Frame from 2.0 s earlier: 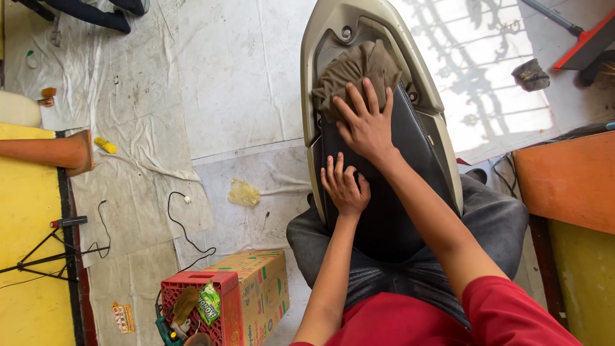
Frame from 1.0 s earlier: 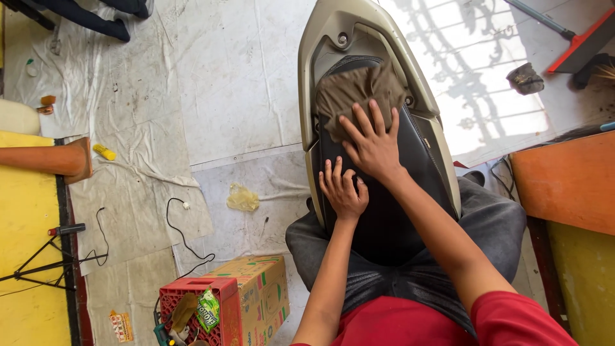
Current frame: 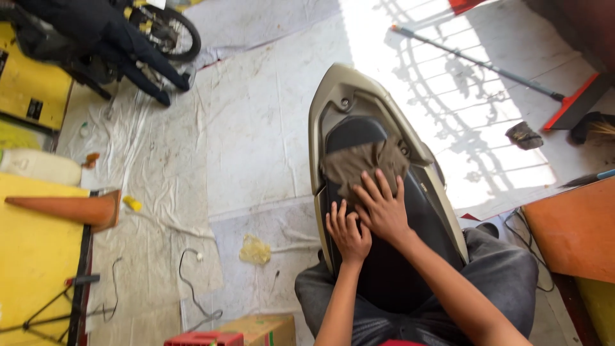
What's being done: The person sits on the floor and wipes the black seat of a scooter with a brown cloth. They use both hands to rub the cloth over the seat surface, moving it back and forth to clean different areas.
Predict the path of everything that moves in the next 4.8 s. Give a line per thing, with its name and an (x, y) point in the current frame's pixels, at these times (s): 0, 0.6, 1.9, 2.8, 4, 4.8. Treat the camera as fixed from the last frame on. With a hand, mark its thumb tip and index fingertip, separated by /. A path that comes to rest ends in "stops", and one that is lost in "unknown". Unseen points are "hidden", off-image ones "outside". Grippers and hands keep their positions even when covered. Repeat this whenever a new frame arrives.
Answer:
brown cloth: (365, 165) (354, 130) (353, 137) (358, 174) (355, 185) (361, 193)
left hand: (361, 217)/(356, 214) (362, 203)/(356, 198) (356, 201)/(348, 192) (383, 200)/(369, 176) (375, 195)/(374, 177) (383, 216)/(380, 200)
right hand: (357, 205)/(357, 184) (338, 159)/(337, 136) (347, 187)/(344, 162) (373, 287)/(356, 276) (369, 289)/(354, 276) (368, 289)/(353, 275)

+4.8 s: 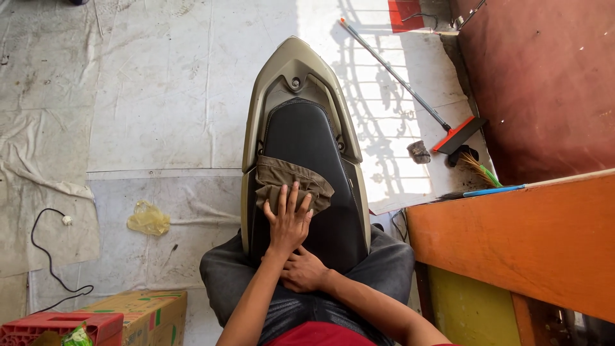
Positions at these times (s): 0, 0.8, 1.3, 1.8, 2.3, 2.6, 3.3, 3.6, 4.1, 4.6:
brown cloth: (292, 185) (288, 174) (287, 125) (284, 178) (292, 126) (289, 191) (302, 141) (293, 192) (297, 127) (295, 180)
left hand: (310, 211)/(309, 195) (301, 203)/(300, 183) (303, 140)/(300, 118) (303, 206)/(303, 184) (306, 152)/(302, 131) (308, 226)/(309, 205) (322, 172)/(316, 148) (315, 220)/(309, 198) (317, 151)/(310, 126) (315, 208)/(310, 186)
right hand: (284, 282)/(270, 268) (306, 226)/(306, 209) (318, 184)/(325, 184) (322, 181)/(326, 180) (324, 181)/(328, 180) (327, 185)/(331, 183) (331, 185)/(336, 185) stops

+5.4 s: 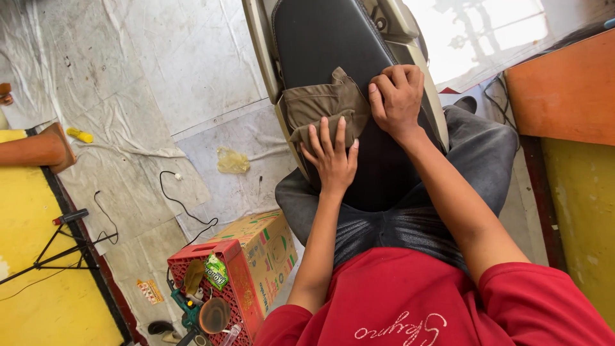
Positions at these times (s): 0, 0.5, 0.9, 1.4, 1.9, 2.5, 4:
brown cloth: (325, 111) (314, 12) (326, 94) (305, 8) (325, 90) (325, 36) (309, 16)
left hand: (356, 139)/(341, 118) (347, 37)/(331, 3) (357, 131)/(345, 104) (332, 27)/outside (352, 125)/(342, 95) (355, 81)/(345, 42) (338, 42)/(320, 6)

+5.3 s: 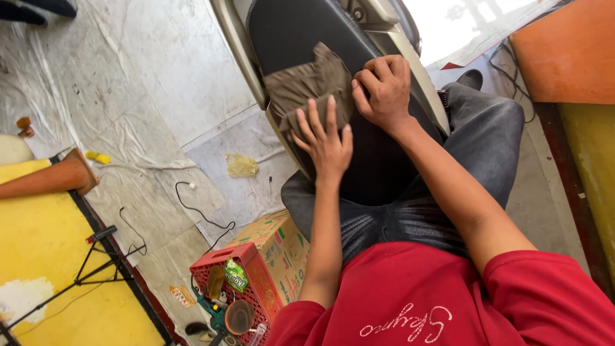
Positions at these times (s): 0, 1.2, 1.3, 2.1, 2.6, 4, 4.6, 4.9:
brown cloth: (307, 90) (303, 58) (294, 35) (310, 78) (308, 69) (304, 31) (324, 105) (308, 45)
left hand: (348, 126)/(331, 100) (335, 82)/(316, 51) (325, 59)/(305, 28) (343, 98)/(324, 73) (345, 103)/(326, 78) (341, 46)/(320, 19) (359, 136)/(352, 112) (338, 63)/(325, 34)
right hand: (354, 81)/(359, 79) (358, 80)/(363, 78) (360, 79)/(365, 77) (361, 81)/(366, 79) (362, 82)/(367, 81) (369, 79)/(372, 78) stops

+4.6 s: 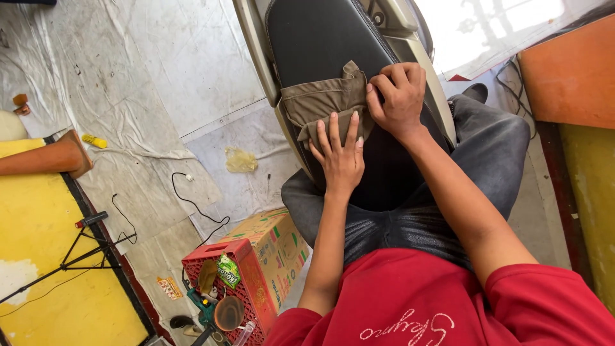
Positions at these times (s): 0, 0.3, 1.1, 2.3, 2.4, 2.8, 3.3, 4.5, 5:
brown cloth: (327, 106) (315, 46) (316, 65) (305, 25) (312, 36) (327, 98) (308, 26) (318, 61) (313, 23)
left hand: (359, 139)/(355, 114) (344, 66)/(334, 35) (347, 91)/(328, 60) (332, 52)/(312, 21) (343, 76)/(324, 45) (358, 131)/(345, 104) (335, 60)/(317, 28) (358, 97)/(341, 68) (351, 41)/(335, 7)
right hand: (370, 85)/(373, 84) (373, 83)/(377, 82) (372, 84)/(375, 83) (378, 82)/(382, 81) (378, 81)/(382, 81) (375, 84)/(379, 83) (379, 80)/(382, 79) (372, 87)/(376, 77) (376, 74)/(381, 57)

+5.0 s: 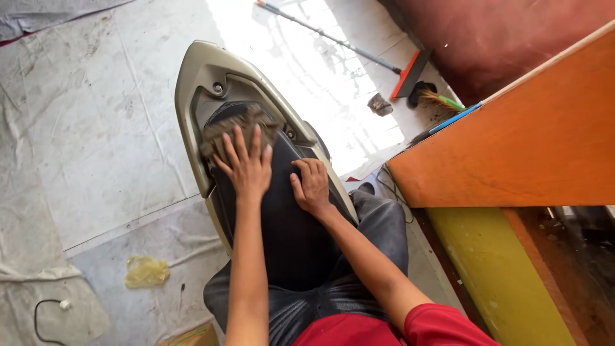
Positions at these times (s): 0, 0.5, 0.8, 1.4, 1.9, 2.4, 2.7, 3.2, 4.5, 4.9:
brown cloth: (238, 136) (252, 181) (249, 167) (254, 170) (252, 150) (255, 172) (260, 180) (248, 147) (269, 183) (236, 145)
left hand: (269, 149)/(257, 126) (284, 200)/(267, 180) (279, 177)/(258, 154) (284, 189)/(269, 163) (276, 159)/(258, 137) (283, 189)/(267, 168) (286, 191)/(272, 167) (281, 161)/(262, 139) (295, 209)/(289, 197) (259, 204)/(250, 196)
right hand: (292, 174)/(295, 162) (289, 176)/(292, 164) (290, 179)/(292, 168) (296, 177)/(297, 168) (297, 173)/(298, 166) (300, 173)/(300, 163) (300, 176)/(299, 165) (299, 176)/(303, 160) (286, 214)/(277, 194) (243, 158)/(230, 140)

